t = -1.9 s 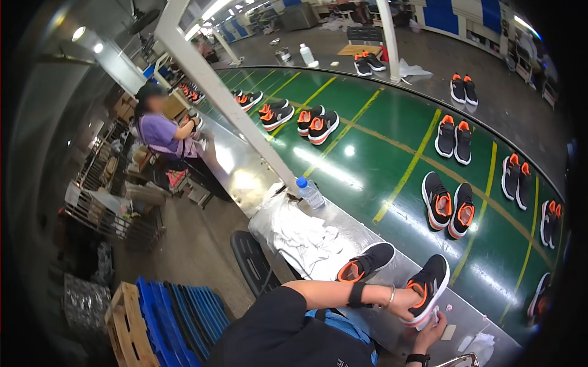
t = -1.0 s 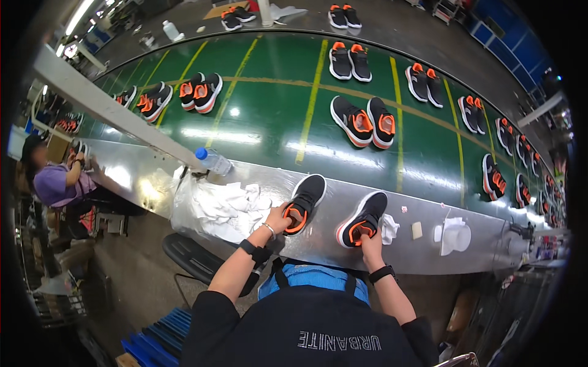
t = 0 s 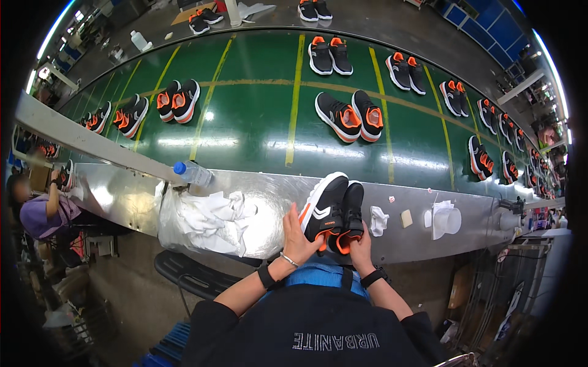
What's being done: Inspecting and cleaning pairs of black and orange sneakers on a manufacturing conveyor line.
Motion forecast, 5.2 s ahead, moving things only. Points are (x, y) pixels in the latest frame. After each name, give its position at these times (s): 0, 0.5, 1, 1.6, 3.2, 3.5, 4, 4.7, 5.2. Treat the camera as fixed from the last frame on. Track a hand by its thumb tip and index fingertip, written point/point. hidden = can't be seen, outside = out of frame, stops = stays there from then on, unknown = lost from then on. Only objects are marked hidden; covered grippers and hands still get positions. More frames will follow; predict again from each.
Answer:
black and orange sneaker: (323, 207) (311, 205) (304, 228) (312, 279) (422, 135) (423, 139) (430, 136) stops
black and orange sneaker: (351, 216) (331, 218) (331, 218) (331, 218) (442, 140) (442, 140) (443, 136) stops
black and orange sneaker: (337, 117) (337, 117) (337, 117) (337, 117) (337, 117) (340, 120) (323, 129) (271, 209) (274, 222)
black and orange sneaker: (367, 116) (367, 116) (367, 116) (367, 116) (367, 116) (375, 122) (357, 145) (304, 225) (313, 226)
small white wiping cloth: (378, 221) (378, 221) (366, 219) (330, 266) (368, 226) (368, 226) (371, 216) stops
left hand: (320, 235)/(293, 204) (306, 232)/(286, 203) (290, 254)/(283, 217) (288, 293)/(299, 239) (347, 165)/(352, 143) (365, 149)/(369, 129) (338, 169)/(344, 157) (266, 241)/(256, 218) (265, 228)/(272, 224)
right hand: (350, 235)/(357, 218) (360, 234)/(364, 218) (369, 213)/(369, 209) (337, 269)/(333, 266) (419, 161)/(422, 151) (425, 165)/(425, 154) (371, 222)/(374, 211) (299, 250)/(316, 230) (318, 246)/(316, 234)

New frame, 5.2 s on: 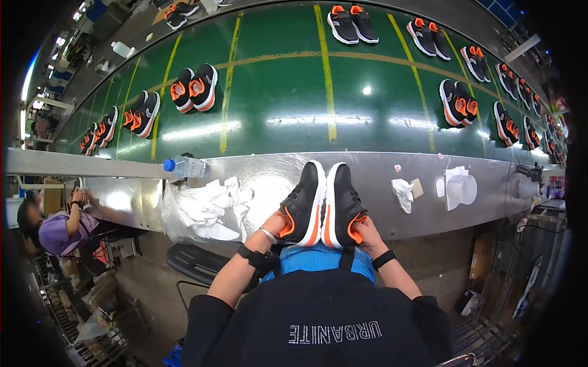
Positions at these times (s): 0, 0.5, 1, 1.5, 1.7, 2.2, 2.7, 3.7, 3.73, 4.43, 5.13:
black and orange sneaker: (302, 204) (308, 204) (305, 203) (297, 215) (298, 217) (304, 220) (302, 222) (270, 179) (268, 180) (288, 199) (297, 198)
black and orange sneaker: (344, 206) (349, 204) (339, 200) (328, 197) (328, 197) (328, 197) (328, 197) (328, 197) (328, 197) (338, 196) (338, 195)
small white wiping cloth: (402, 194) (402, 194) (402, 194) (360, 191) (305, 197) (296, 173) (300, 181) (329, 211) (338, 206) (377, 199) (377, 199)
left hand: (294, 212)/(300, 207) (299, 209)/(305, 206) (301, 208)/(309, 207) (294, 223)/(301, 220) (296, 226)/(302, 222) (303, 231)/(308, 225) (303, 231)/(308, 223) (272, 200)/(276, 191) (269, 199)/(273, 189) (281, 218)/(284, 203) (288, 217)/(292, 205)
right hand: (350, 226)/(347, 213) (357, 225)/(352, 209) (355, 221)/(358, 203) (364, 189)/(362, 185) (315, 198)/(313, 196) (310, 175)/(306, 175) (315, 193)/(309, 189) (340, 210)/(336, 208) (350, 198)/(346, 196) (350, 210)/(347, 195) (346, 211)/(340, 199)

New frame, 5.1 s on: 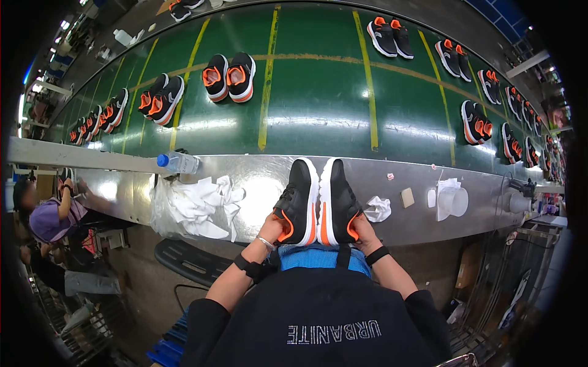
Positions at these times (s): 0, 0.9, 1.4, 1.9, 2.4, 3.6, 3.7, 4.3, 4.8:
black and orange sneaker: (338, 202) (327, 198) (331, 211) (332, 215) (328, 220) (336, 256) (339, 259) (341, 252) (327, 206)
small white wiping cloth: (377, 209) (376, 209) (352, 224) (333, 215) (360, 201) (330, 231) (319, 237) (367, 234) (379, 196)
left hand: (286, 220)/(291, 209) (323, 221)/(314, 202) (330, 234)/(319, 215) (330, 242)/(326, 222) (317, 223)/(318, 209) (330, 228)/(325, 238) (333, 231)/(328, 239) (322, 225)/(325, 238) (309, 220)/(322, 220)
right hand: (345, 218)/(340, 206) (377, 210)/(383, 201) (352, 221)/(351, 213) (334, 219)/(332, 216) (356, 195)/(356, 190) (333, 234)/(327, 233) (321, 237)/(314, 235) (377, 238)/(367, 237) (375, 208)/(377, 194)

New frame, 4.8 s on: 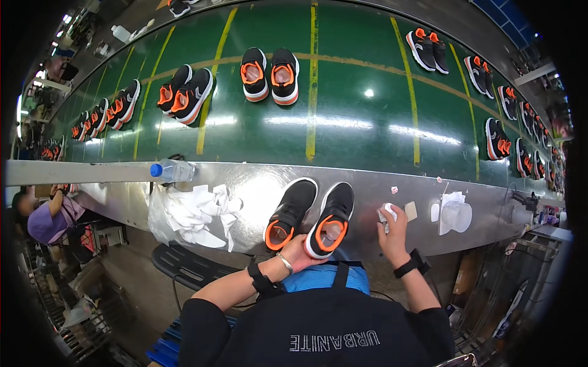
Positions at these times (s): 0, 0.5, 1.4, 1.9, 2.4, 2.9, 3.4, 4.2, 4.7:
black and orange sneaker: (291, 214) (287, 214) (294, 220) (292, 218) (284, 226) (274, 228) (273, 230) (271, 230) (279, 224)
small white wiping cloth: (386, 214) (385, 217) (385, 217) (385, 217) (326, 219) (274, 187) (275, 197) (270, 210) (280, 243)
left hand: (310, 233)/(324, 234) (270, 224)/(271, 205) (284, 218)/(277, 200) (276, 215)/(274, 201) (274, 224)/(271, 211) (273, 222)/(272, 210) (275, 224)/(273, 209) (269, 225)/(270, 211) (274, 223)/(275, 209)
right hand: (381, 224)/(385, 210) (320, 235)/(336, 220) (329, 237)/(356, 203) (355, 223)/(365, 208) (336, 212)/(332, 204) (283, 184)/(283, 181) (284, 204)/(280, 199) (286, 213)/(280, 209) (290, 253)/(285, 251)

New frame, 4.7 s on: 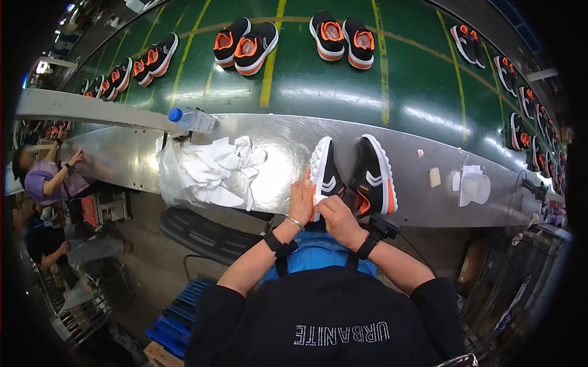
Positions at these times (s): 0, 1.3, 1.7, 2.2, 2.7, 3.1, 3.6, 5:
black and orange sneaker: (323, 176) (332, 163) (340, 151) (327, 166) (324, 172) (326, 173) (321, 174) (451, 83)
black and orange sneaker: (375, 175) (381, 170) (379, 159) (368, 173) (372, 183) (371, 183) (367, 184) (472, 93)
black and orange sneaker: (327, 36) (327, 36) (327, 36) (327, 36) (327, 36) (327, 36) (327, 36) (363, 33)
black and orange sneaker: (358, 43) (358, 43) (358, 43) (358, 43) (358, 43) (358, 43) (358, 43) (387, 48)
small white wiping cloth: (319, 199) (411, 187) stops
left hand: (306, 183)/(306, 170) (314, 154)/(337, 155) (323, 144)/(345, 143) (335, 186)/(315, 163) (322, 193)/(307, 159) (319, 193)/(305, 160) (324, 183)/(315, 156) (376, 83)/(377, 63)
right hand: (324, 214)/(320, 211) (402, 164)/(378, 159) (396, 153)/(373, 146) (368, 183)/(369, 169) (365, 212)/(383, 167) (364, 212)/(383, 168) (362, 212)/(384, 164) (451, 109)/(457, 96)

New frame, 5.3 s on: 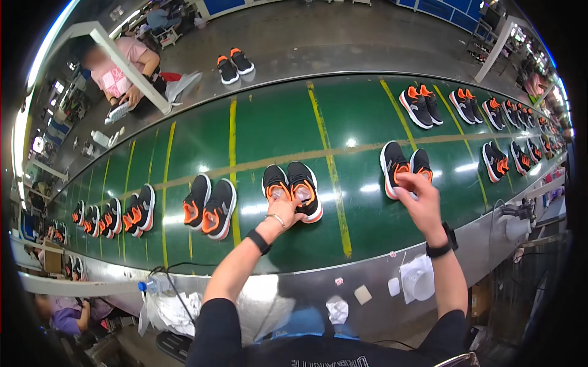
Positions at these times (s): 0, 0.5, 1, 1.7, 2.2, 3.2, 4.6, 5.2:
black and orange sneaker: (277, 188) (217, 316) (193, 344) (205, 343) (204, 341) (187, 341) (187, 323) (172, 331)
black and orange sneaker: (304, 191) (261, 304) (261, 315) (271, 319) (271, 317) (263, 315) (247, 302) (260, 301)
left hand: (305, 220)/(299, 206) (264, 328)/(261, 317) (244, 334)/(234, 318) (237, 321)/(244, 320) (236, 322)/(242, 324) (230, 316)/(237, 313) (217, 303)/(221, 295) (225, 302)/(228, 293)

